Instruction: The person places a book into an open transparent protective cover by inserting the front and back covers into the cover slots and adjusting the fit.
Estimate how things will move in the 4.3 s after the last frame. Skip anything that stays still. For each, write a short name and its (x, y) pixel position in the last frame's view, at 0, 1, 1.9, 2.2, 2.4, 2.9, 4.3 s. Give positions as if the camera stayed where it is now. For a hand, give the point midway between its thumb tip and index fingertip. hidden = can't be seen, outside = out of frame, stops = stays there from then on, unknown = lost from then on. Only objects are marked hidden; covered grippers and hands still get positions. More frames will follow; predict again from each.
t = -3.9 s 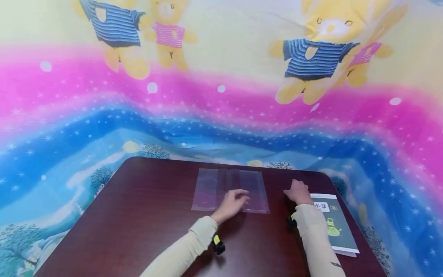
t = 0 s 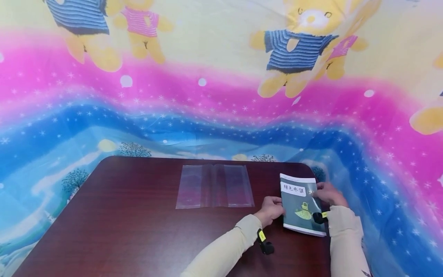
green paperback book: (302, 205) (282, 199) (250, 189) (242, 185) (239, 184) (235, 181) (234, 182)
left hand: (288, 209) (267, 201) (234, 191) (227, 188) (224, 185) (222, 183) (221, 189)

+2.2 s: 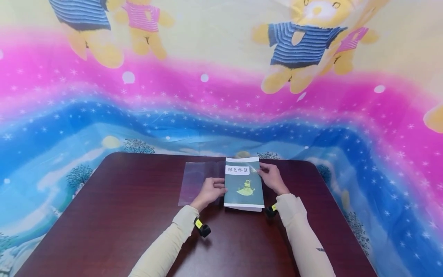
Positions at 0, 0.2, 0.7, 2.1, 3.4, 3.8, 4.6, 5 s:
green paperback book: (244, 184) (241, 182) (237, 180) (236, 182) (235, 180) stops
left hand: (229, 186) (227, 183) (224, 180) (223, 187) (217, 177) (204, 175) stops
right hand: (260, 167) (256, 164) (252, 163) (249, 171) (250, 164) (242, 160) (228, 165) (224, 166)

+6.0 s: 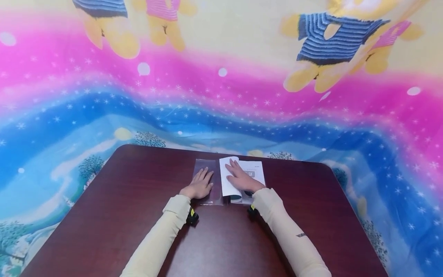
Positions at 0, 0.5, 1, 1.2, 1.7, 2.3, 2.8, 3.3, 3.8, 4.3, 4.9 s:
right hand: (228, 170) (227, 172) (227, 174) (226, 176) (223, 179) (220, 179) (219, 180) (218, 181) stops

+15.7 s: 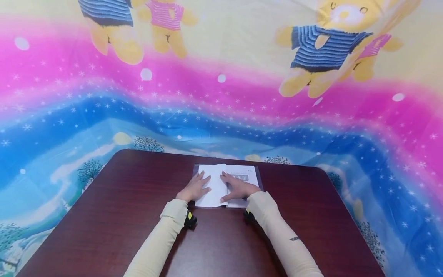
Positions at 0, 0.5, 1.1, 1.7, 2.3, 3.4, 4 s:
right hand: (222, 188) (221, 188) (218, 188) (218, 185) (218, 185) (249, 183) (249, 186)

